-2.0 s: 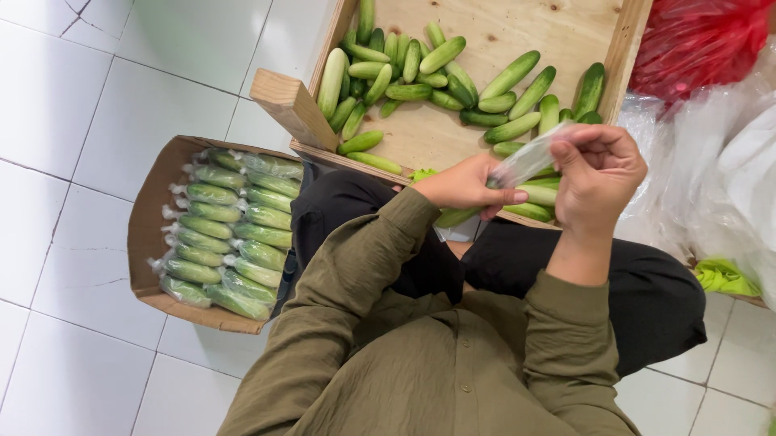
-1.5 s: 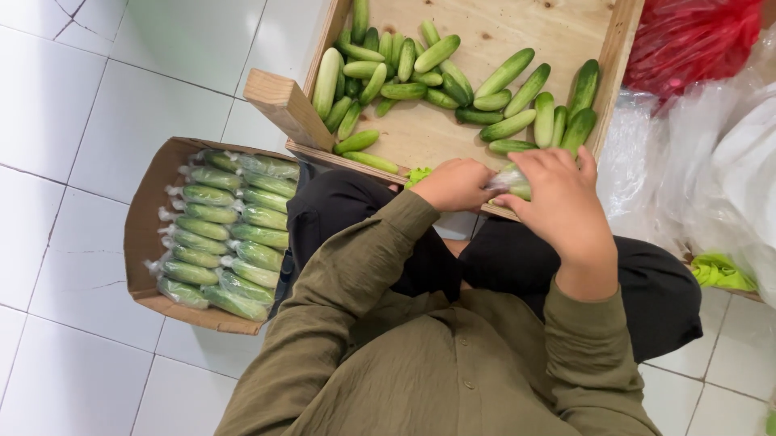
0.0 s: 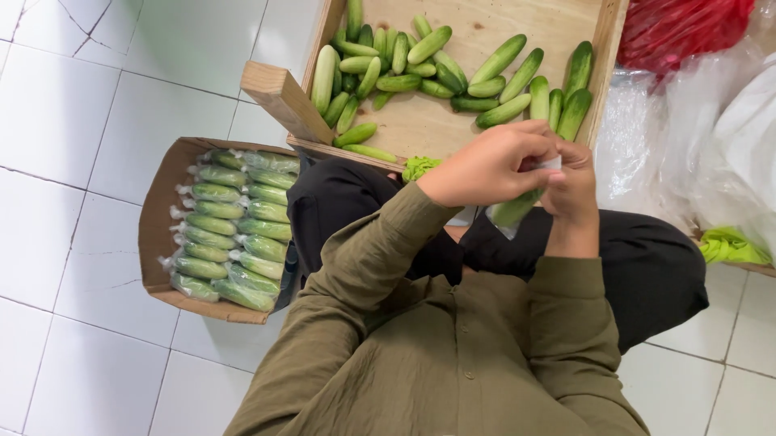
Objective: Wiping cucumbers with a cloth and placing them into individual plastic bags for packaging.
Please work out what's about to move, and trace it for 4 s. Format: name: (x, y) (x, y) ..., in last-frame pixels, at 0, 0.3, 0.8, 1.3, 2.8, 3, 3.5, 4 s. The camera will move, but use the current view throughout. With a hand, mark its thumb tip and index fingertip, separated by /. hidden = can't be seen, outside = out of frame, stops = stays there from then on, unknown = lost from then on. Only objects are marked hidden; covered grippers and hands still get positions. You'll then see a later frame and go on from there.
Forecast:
cucumber in clear plastic bag: (518, 203) (524, 206) (544, 181) (499, 155) (501, 158) (498, 163) (505, 174) (495, 165)
left hand: (560, 179)/(541, 174) (550, 164)/(546, 159) (522, 143)/(518, 140) (504, 129)/(496, 131) (506, 136)/(505, 137) (510, 142)/(509, 142) (507, 171)/(505, 158) (503, 157)/(497, 151)
right hand: (543, 167)/(531, 156) (520, 168)/(508, 157) (513, 170)/(512, 166) (483, 162)/(484, 157) (505, 140)/(505, 145) (517, 139)/(515, 149) (520, 149)/(520, 156) (504, 151)/(504, 132)

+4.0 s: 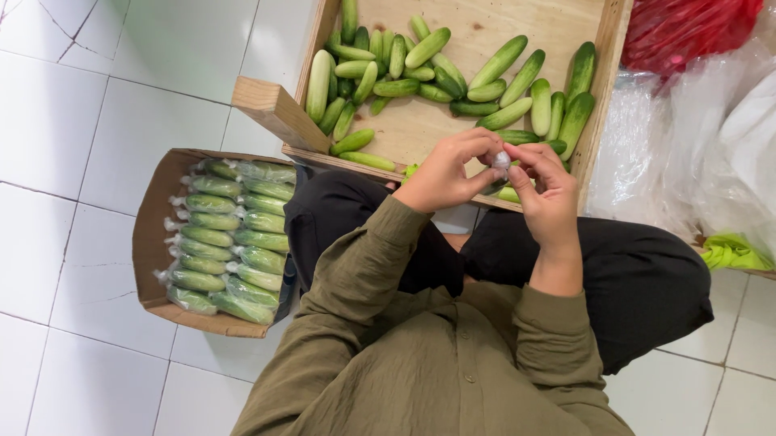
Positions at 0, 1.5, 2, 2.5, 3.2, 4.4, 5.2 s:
cucumber in clear plastic bag: (497, 179) (479, 194) (483, 202) (476, 184) (288, 189) (230, 311) (235, 321)
left hand: (505, 170)/(500, 165) (503, 157)/(512, 143) (518, 173)/(527, 162) (490, 130)/(493, 124) (249, 172)/(257, 155) (224, 322)/(201, 305) (235, 272)/(230, 263)
right hand: (506, 164)/(506, 144) (513, 157)/(513, 154) (534, 157)/(529, 166) (535, 149)/(515, 143) (313, 220)/(312, 190) (251, 334)/(244, 306) (223, 281)/(208, 263)

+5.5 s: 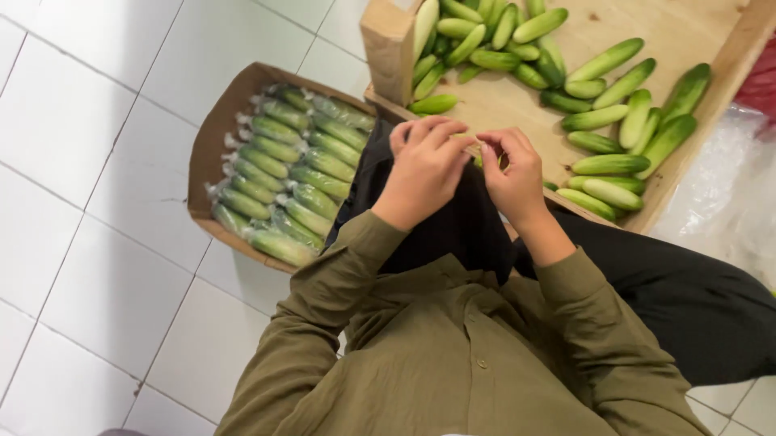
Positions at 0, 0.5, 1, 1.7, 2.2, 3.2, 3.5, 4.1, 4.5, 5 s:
light green cucumber: (433, 104) (433, 104) (429, 110) (616, 138) (620, 154) (607, 160) (587, 154) (598, 167) (596, 145) (606, 162)
lime green cloth: (479, 157) (479, 157) (479, 157) (607, 185) (608, 168) (620, 128) (595, 139) (621, 136) (602, 131) (624, 138)
left hand: (468, 156)/(473, 143) (541, 179)/(537, 172) (452, 97)/(443, 102) (603, 123)/(580, 122) (599, 136)/(596, 133) (590, 124)/(599, 140) (573, 122)/(578, 132) (594, 146)/(590, 158) (584, 120)/(582, 139) (614, 124)/(608, 149)
right hand: (482, 144)/(477, 135) (485, 198)/(492, 201) (495, 197)/(498, 172) (626, 186)/(638, 187) (587, 179)/(629, 151) (610, 136)/(641, 116) (577, 152)/(619, 132) (614, 115)/(606, 142) (601, 149)/(624, 120) (610, 133)/(642, 114)

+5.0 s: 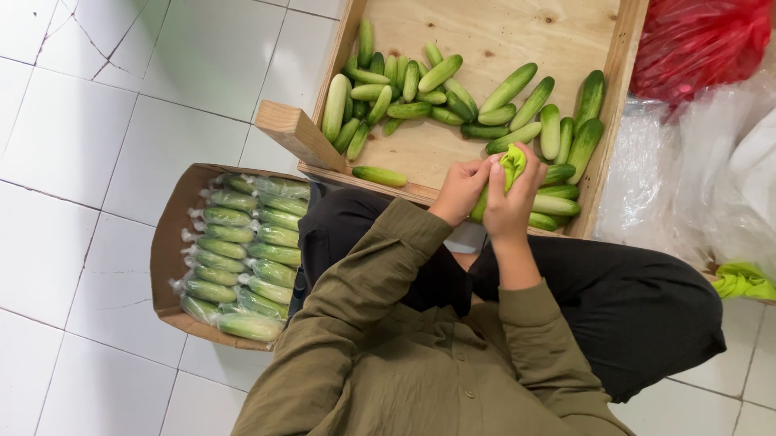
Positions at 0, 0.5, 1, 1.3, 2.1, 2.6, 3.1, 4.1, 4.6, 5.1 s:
light green cucumber: (486, 196) (494, 196) (486, 188) (498, 196) (491, 187) (471, 165) (488, 186) (494, 185) (488, 168) (492, 187)
lime green cloth: (512, 165) (517, 163) (500, 167) (529, 153) (518, 147) (481, 167) (513, 147) (516, 152) (490, 170) (514, 148)
left hand: (503, 153)/(506, 176) (505, 162)/(509, 164) (490, 153)/(495, 160) (516, 167)/(514, 170) (492, 155)/(495, 176) (454, 144)/(466, 142) (498, 151)/(498, 164) (492, 161)/(498, 170) (486, 148)/(485, 151) (495, 154)/(500, 166)
right hand: (496, 165)/(519, 142) (512, 158)/(515, 156) (486, 176)/(521, 151) (521, 142)/(517, 161) (510, 145)/(520, 133) (474, 184)/(489, 151) (513, 150)/(521, 130) (520, 151)/(524, 138) (482, 185)/(508, 153) (511, 156)/(529, 131)

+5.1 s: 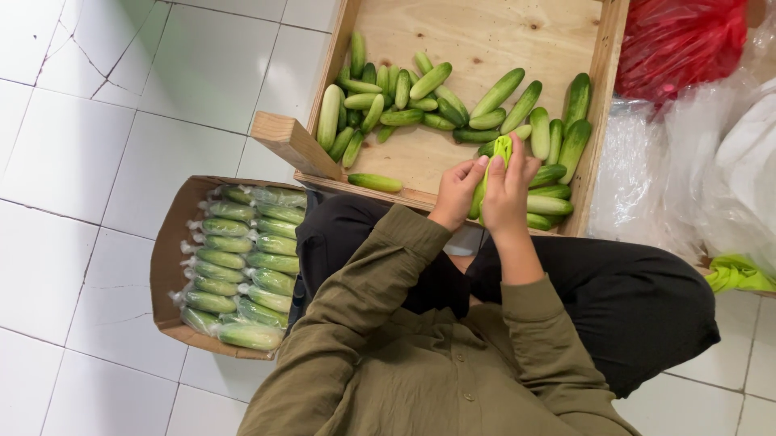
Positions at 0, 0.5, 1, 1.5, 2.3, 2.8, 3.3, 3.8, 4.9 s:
light green cucumber: (483, 189) (480, 186) (493, 205) (487, 210) (644, 221) (660, 205) (649, 205) (671, 210) (598, 181)
lime green cloth: (502, 150) (495, 165) (527, 165) (465, 242) (482, 221) stops
clear plastic bag: hidden hidden hidden hidden hidden hidden hidden (646, 196) (532, 157)
left hand: (484, 157)/(489, 169) (482, 160)/(490, 166) (505, 182)/(504, 191) (504, 190)/(497, 193) (642, 189)/(641, 197) (643, 222)/(640, 224) (609, 221)/(616, 216) (615, 233)/(620, 239) (514, 162)/(514, 155)
right hand: (499, 158)/(515, 133) (477, 170)/(510, 144) (534, 154)/(531, 160) (468, 216)/(490, 197) (651, 216)/(633, 211) (669, 199)/(653, 197) (660, 200)/(642, 198) (632, 203)/(660, 201) (581, 188)/(625, 170)

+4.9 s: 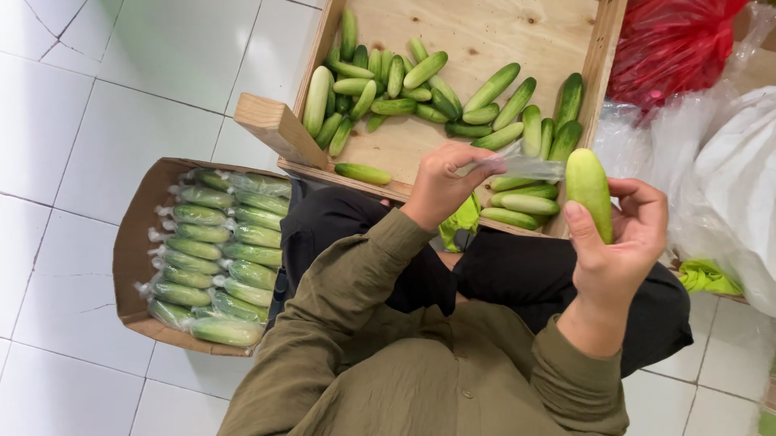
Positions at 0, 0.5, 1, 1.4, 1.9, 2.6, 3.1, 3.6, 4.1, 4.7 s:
light green cucumber: (588, 196) (576, 209) (568, 209) (560, 181) (571, 182) (498, 160) (473, 211) (492, 171) (459, 153) (445, 149)
clear plastic bag: (521, 165) (509, 157) (513, 169) (507, 187) (518, 196) (474, 203) (494, 189) (557, 147) (480, 95) (457, 96)
left hand: (502, 169)/(502, 162) (492, 159)/(491, 147) (498, 163)/(501, 156) (504, 184)/(507, 175) (498, 191)/(521, 171) (503, 181)/(514, 158) (505, 185)/(518, 169) (516, 188)/(501, 183) (483, 129)/(481, 133) (458, 118)/(462, 127)
right hand: (571, 203)/(615, 187) (552, 216)/(590, 196) (549, 214)/(576, 195) (557, 182)/(585, 166) (578, 179)/(608, 149) (506, 199)/(538, 149) (525, 171)/(524, 183) (639, 137)/(639, 142) (495, 178)/(501, 172) (470, 190)/(480, 189)

